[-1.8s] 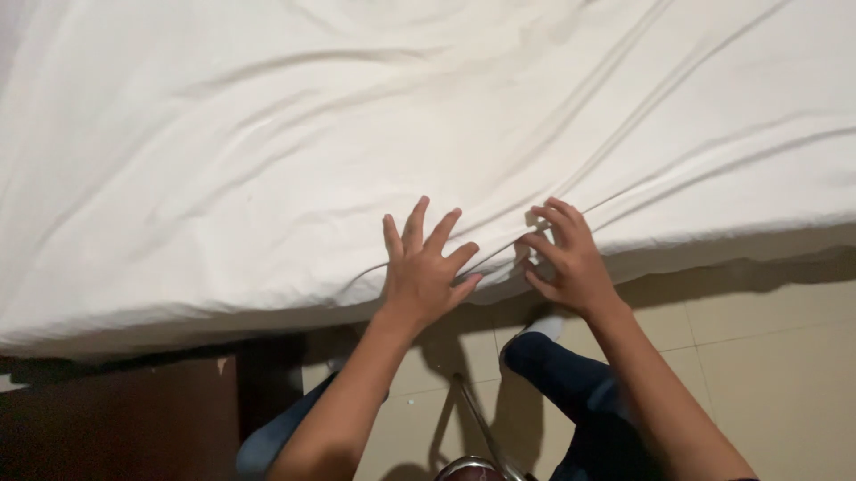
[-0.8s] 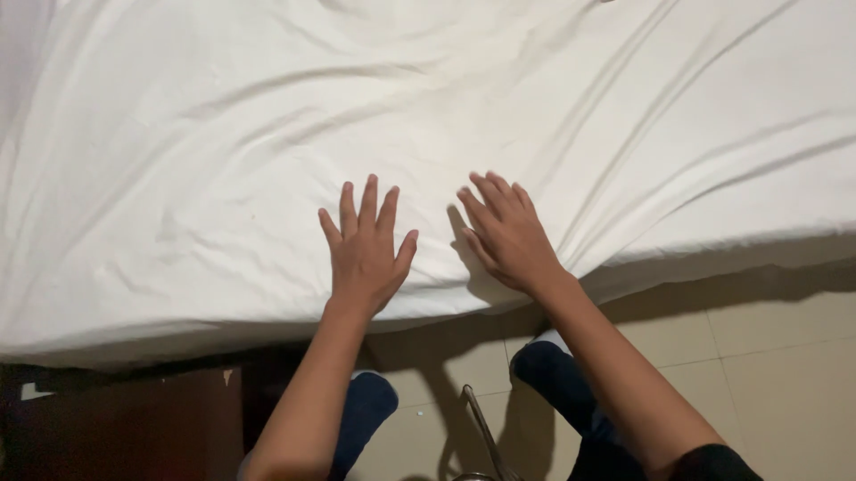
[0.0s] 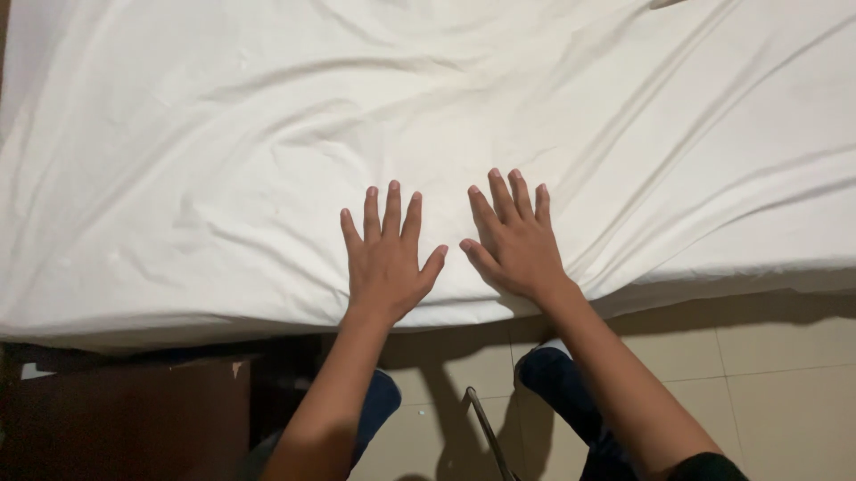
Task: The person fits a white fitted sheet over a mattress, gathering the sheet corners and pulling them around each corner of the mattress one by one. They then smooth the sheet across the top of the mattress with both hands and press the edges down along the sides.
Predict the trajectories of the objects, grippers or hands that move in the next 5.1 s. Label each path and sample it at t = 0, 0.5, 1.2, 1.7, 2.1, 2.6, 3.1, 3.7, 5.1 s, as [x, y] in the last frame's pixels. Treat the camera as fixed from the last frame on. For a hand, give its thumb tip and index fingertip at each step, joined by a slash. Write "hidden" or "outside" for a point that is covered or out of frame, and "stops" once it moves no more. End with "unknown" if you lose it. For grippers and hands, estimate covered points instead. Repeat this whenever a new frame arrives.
white fitted sheet: [461, 140] [520, 100] stops
left hand: [443, 250]/[414, 196] [435, 326]/[404, 277] outside/[419, 458] outside outside/[380, 413] [466, 291]/[433, 220] [817, 278]/[705, 61] unknown
right hand: [463, 243]/[474, 189] [509, 309]/[519, 259] outside/[646, 444] outside [547, 476]/[564, 409] [583, 271]/[602, 198] unknown

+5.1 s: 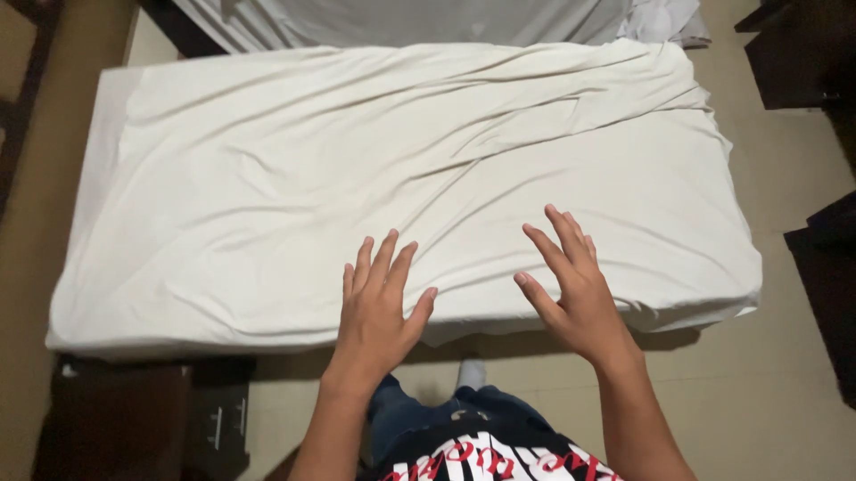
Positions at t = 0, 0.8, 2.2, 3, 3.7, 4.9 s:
left hand: [431, 291]/[412, 244] [437, 400]/[401, 359] outside/[613, 446] [722, 459]/[680, 419] [651, 412]/[612, 373] [552, 297]/[539, 278]
right hand: [519, 277]/[526, 229] [553, 341]/[549, 290] [782, 416]/[777, 365] [796, 404]/[782, 353] [719, 364]/[705, 315] [590, 296]/[581, 270]

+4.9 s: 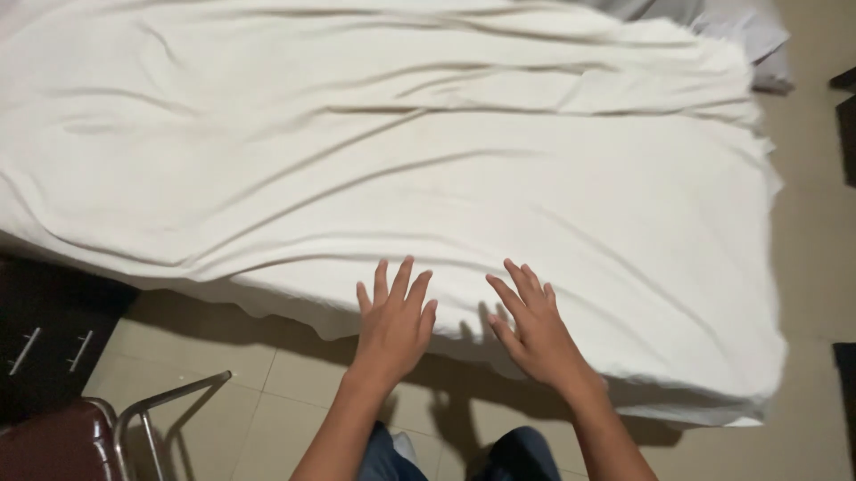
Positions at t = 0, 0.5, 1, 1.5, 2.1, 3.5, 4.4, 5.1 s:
white fitted sheet: [381, 174] [418, 209] [416, 219] [444, 227] [466, 228] [496, 238] [442, 230] [420, 229]
left hand: [433, 305]/[427, 273] [436, 295]/[430, 276] [434, 304]/[429, 306] [489, 343]/[488, 328] [509, 357]/[510, 352] [608, 368]/[611, 363] [596, 344]/[595, 340] [577, 339]/[576, 338]
right hand: [491, 320]/[489, 278] [480, 302]/[482, 282] [489, 309]/[496, 307] [532, 351]/[542, 335] [570, 371]/[571, 364] [657, 366]/[663, 362] [646, 334]/[649, 332] [648, 328]/[649, 326]

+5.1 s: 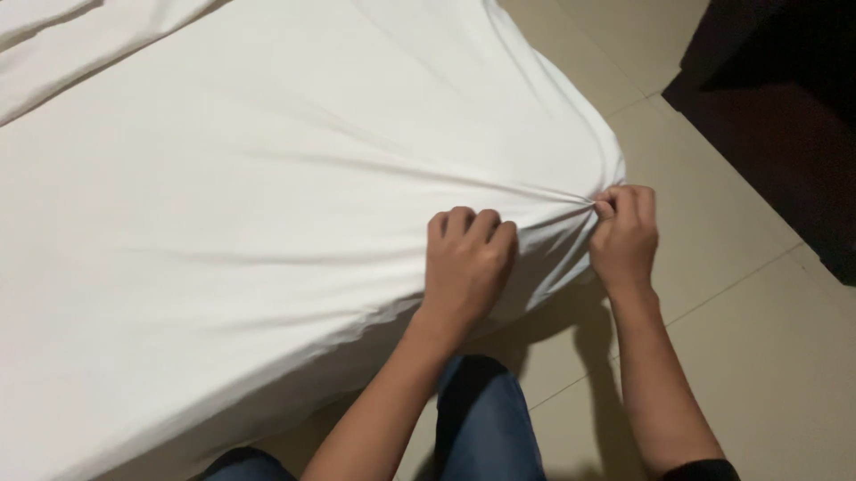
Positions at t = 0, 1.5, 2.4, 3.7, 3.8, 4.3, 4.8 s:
white fitted sheet: [261, 180] [271, 167] [150, 202] [164, 203] [167, 202] [216, 187] [252, 176]
left hand: [508, 240]/[505, 238] [377, 293]/[360, 249] [216, 327]/[211, 321] [227, 337]/[221, 330] [233, 336]/[224, 327] [338, 316]/[331, 303] [372, 314]/[367, 296]
right hand: [603, 203]/[603, 199] [438, 264]/[443, 210] [284, 312]/[282, 299] [326, 315]/[322, 315] [329, 320]/[323, 320] [426, 296]/[432, 288] [474, 301]/[468, 281]

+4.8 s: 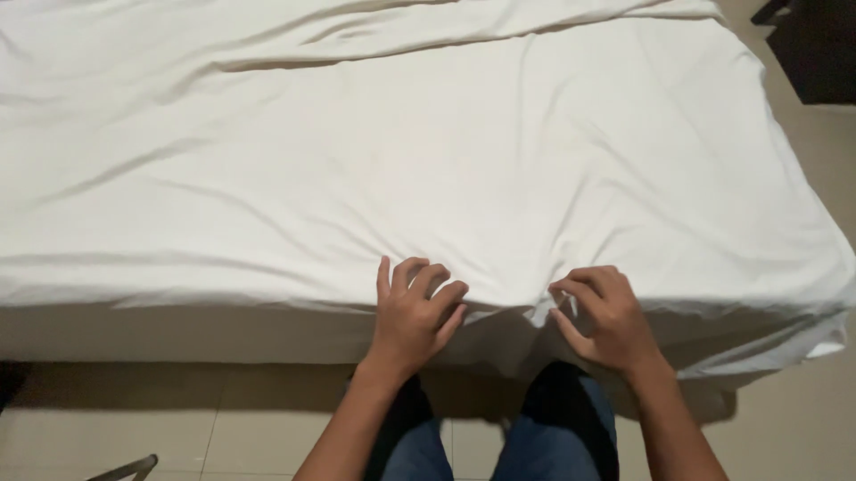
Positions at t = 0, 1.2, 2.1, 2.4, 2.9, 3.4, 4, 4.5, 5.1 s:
white fitted sheet: [374, 167] [485, 171] [551, 170] [533, 166] [477, 165] [424, 174] [481, 177] [418, 172] [365, 166]
left hand: [459, 306]/[460, 288] [583, 316]/[585, 306] [672, 316]/[672, 308] [686, 308]/[696, 290] [650, 281]/[645, 282] [633, 272]/[629, 272] [694, 319]/[694, 307] [470, 237]/[459, 198] [439, 252]/[415, 204]
right hand: [557, 308]/[556, 288] [672, 306]/[678, 301] [756, 310]/[759, 306] [754, 303]/[753, 282] [733, 274]/[732, 270] [711, 262]/[716, 254] [819, 348]/[829, 350] [584, 237]/[591, 205] [477, 255]/[480, 216]

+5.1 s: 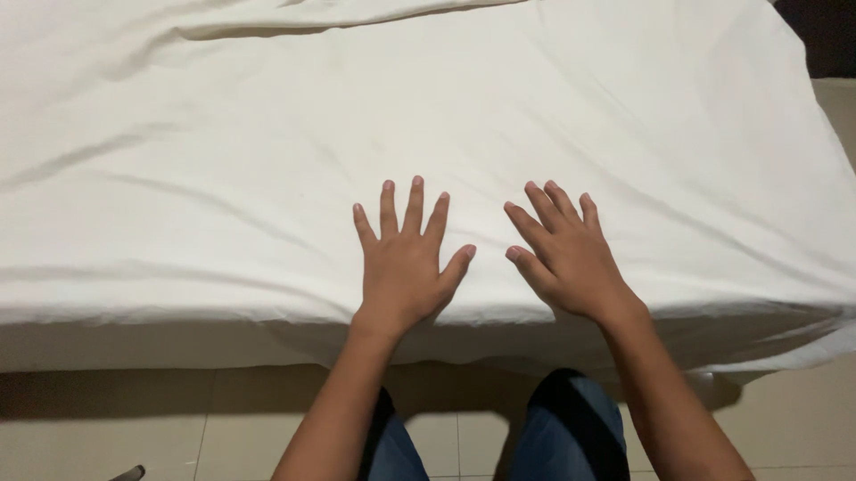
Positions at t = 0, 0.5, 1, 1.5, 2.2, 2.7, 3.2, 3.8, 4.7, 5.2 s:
white fitted sheet: [388, 154] [368, 151] [330, 150] [306, 151] [271, 153] [292, 151] [330, 149] [251, 127] stops
left hand: [471, 249]/[441, 196] [425, 236]/[404, 190] [385, 240]/[350, 184] [330, 240]/[306, 195] [281, 272]/[241, 224] [357, 255]/[320, 204] [386, 264]/[350, 208] [402, 226]/[362, 158] unknown
right hand: [511, 251]/[511, 207] [507, 250]/[508, 208] [415, 251]/[415, 202] [403, 245]/[408, 197] [303, 278]/[290, 226] [400, 230]/[411, 172] [429, 257]/[439, 201] [530, 208]/[534, 133] unknown

